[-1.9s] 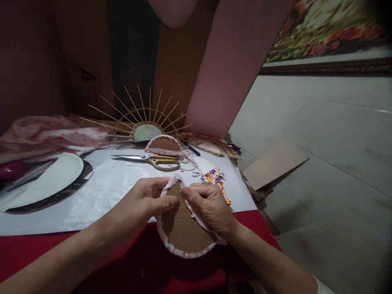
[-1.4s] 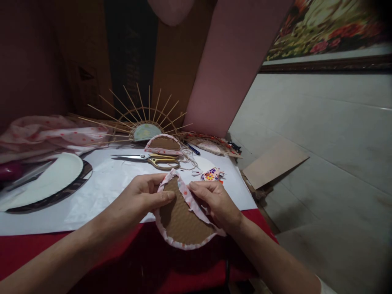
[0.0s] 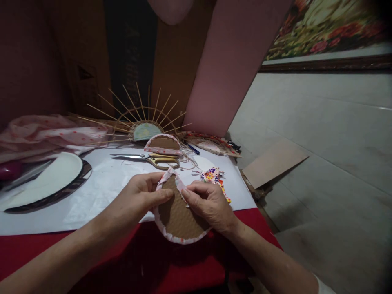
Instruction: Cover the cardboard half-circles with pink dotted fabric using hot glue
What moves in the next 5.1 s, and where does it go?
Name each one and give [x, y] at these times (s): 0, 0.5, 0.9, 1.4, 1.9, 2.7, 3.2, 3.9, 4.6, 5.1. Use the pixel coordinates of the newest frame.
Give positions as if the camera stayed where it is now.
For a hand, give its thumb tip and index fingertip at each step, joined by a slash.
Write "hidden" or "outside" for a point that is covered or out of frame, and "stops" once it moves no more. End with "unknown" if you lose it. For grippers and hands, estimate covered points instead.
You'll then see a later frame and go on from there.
cardboard half-circle edged with pink dotted fabric: [179, 212] [179, 212] [180, 210] [180, 211] [183, 220] [188, 229] [187, 224] [183, 198] [177, 194] [176, 195]
left hand: [183, 192]/[190, 185] [181, 190]/[187, 183] [181, 189]/[187, 179] [184, 192]/[189, 182] [187, 196]/[195, 183] [190, 207]/[201, 185] [187, 200]/[196, 180] [188, 198]/[194, 189] [182, 194]/[188, 185] [187, 193]/[189, 185]
right hand: [182, 191]/[182, 203] [183, 191]/[182, 201] [191, 186]/[180, 191] [181, 189]/[186, 203] [182, 183]/[189, 202] [183, 179]/[192, 196] [191, 174]/[191, 196] [193, 176]/[192, 186] [191, 185]/[193, 192] [190, 183]/[192, 194]

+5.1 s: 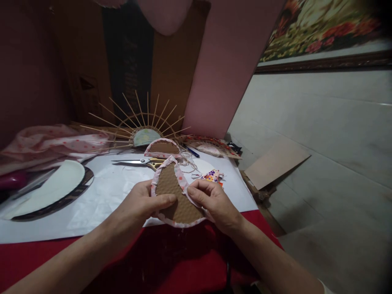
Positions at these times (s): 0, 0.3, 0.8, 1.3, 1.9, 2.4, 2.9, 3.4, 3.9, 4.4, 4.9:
cardboard half-circle edged with pink dotted fabric: [175, 199] [172, 200] [169, 202] [168, 202] [167, 207] [163, 212] [164, 213] [165, 213] [167, 212] [165, 208] [163, 211]
left hand: [184, 197]/[187, 189] [174, 184]/[176, 184] [176, 191]/[177, 185] [178, 194]/[177, 190] [177, 195]/[177, 193] [175, 198]/[173, 192] [176, 200]/[174, 191] [176, 202]/[174, 187] [179, 200]/[176, 188] [179, 190]/[175, 188] [172, 177]/[175, 184]
right hand: [188, 187]/[190, 198] [185, 189]/[187, 199] [183, 189]/[182, 196] [182, 196]/[180, 196] [184, 197]/[181, 200] [182, 200]/[179, 205] [181, 202]/[179, 206] [182, 202]/[178, 206] [182, 202]/[178, 205] [182, 209]/[175, 204] [181, 207]/[174, 193]

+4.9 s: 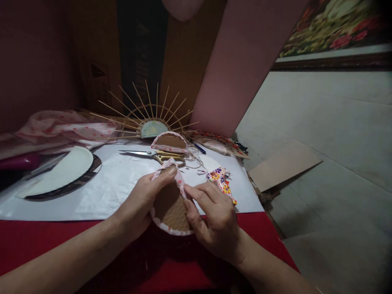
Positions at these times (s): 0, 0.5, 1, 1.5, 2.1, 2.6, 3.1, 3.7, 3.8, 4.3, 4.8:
cardboard half-circle edged with pink dotted fabric: [171, 203] [172, 205] [171, 204] [178, 212] [188, 204] [191, 201] [199, 193] [179, 200] stops
left hand: [181, 170]/[183, 178] [174, 167]/[182, 182] [173, 166]/[181, 180] [182, 171]/[190, 189] [172, 166]/[165, 168] [174, 170]/[175, 176] [156, 156]/[157, 167] [175, 170]/[172, 173] [177, 171]/[170, 178] [182, 159]/[179, 177] [194, 155]/[198, 156]
right hand: [188, 202]/[182, 186] [187, 207]/[180, 186] [186, 221]/[179, 198] [205, 189]/[194, 189] [196, 182]/[196, 194] [196, 180]/[198, 192] [206, 173]/[206, 182] [186, 168]/[184, 165] [188, 163]/[185, 164] [218, 161]/[212, 162] unknown

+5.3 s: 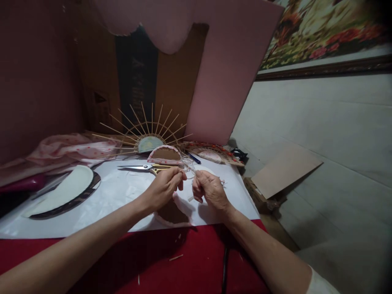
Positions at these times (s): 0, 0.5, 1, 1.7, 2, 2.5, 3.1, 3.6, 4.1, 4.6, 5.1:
left hand: [184, 173]/[187, 182] [189, 186]/[185, 187] [180, 174]/[177, 188] [191, 185]/[182, 190] [193, 188]/[183, 193] [190, 182]/[183, 192] [191, 184]/[183, 190] [189, 179]/[182, 187] [185, 169]/[191, 168] [180, 176]/[182, 187] [184, 186]/[187, 185]
right hand: [197, 171]/[199, 187] [186, 182]/[187, 199] [185, 183]/[188, 204] [184, 185]/[188, 195] [182, 187]/[189, 192] [186, 183]/[185, 189] [184, 183]/[185, 189] [188, 182]/[191, 186] [208, 167]/[211, 178] [196, 173]/[197, 187] [185, 183]/[189, 202]

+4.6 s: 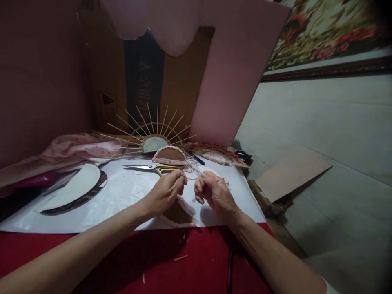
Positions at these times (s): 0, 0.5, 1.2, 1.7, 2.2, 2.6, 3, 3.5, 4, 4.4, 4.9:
left hand: [185, 176]/[187, 187] [189, 186]/[193, 185] [185, 186]/[187, 191] [160, 160]/[159, 171] [185, 163]/[190, 166] [190, 172]/[192, 176] [186, 170]/[182, 182] [188, 171]/[194, 174] [192, 179]/[191, 187] [191, 185]/[188, 195] [192, 191]/[192, 192]
right hand: [201, 173]/[202, 187] [190, 183]/[194, 202] [190, 184]/[194, 207] [194, 184]/[189, 192] [201, 173]/[204, 189] [200, 172]/[201, 186] [198, 175]/[200, 189] [200, 173]/[201, 186] [195, 177]/[199, 190] [187, 188]/[189, 202] [189, 192]/[194, 203]

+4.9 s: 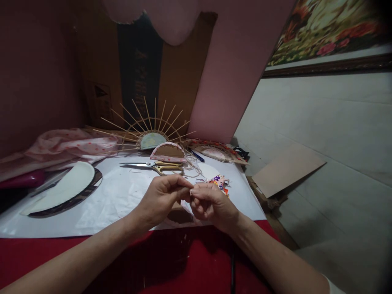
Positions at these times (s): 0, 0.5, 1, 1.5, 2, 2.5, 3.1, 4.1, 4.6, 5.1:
cardboard half-circle edged with pink dotted fabric: [178, 211] [178, 211] [178, 211] [178, 211] [178, 211] [178, 211] [178, 211] [179, 206] [177, 192] [170, 184]
left hand: [194, 191]/[195, 191] [197, 191]/[196, 194] [193, 188]/[190, 187] [198, 191]/[187, 195] [193, 181]/[185, 191] [196, 187]/[187, 193] [192, 157]/[186, 167] [176, 184]/[170, 190] [178, 188]/[179, 185] [172, 178]/[175, 172]
right hand: [191, 192]/[196, 203] [192, 193]/[195, 206] [192, 184]/[195, 199] [188, 191]/[191, 196] [191, 186]/[192, 191] [188, 187]/[191, 193] [205, 172]/[207, 179] [190, 187]/[190, 196] [187, 187]/[187, 193] [197, 180]/[192, 187]

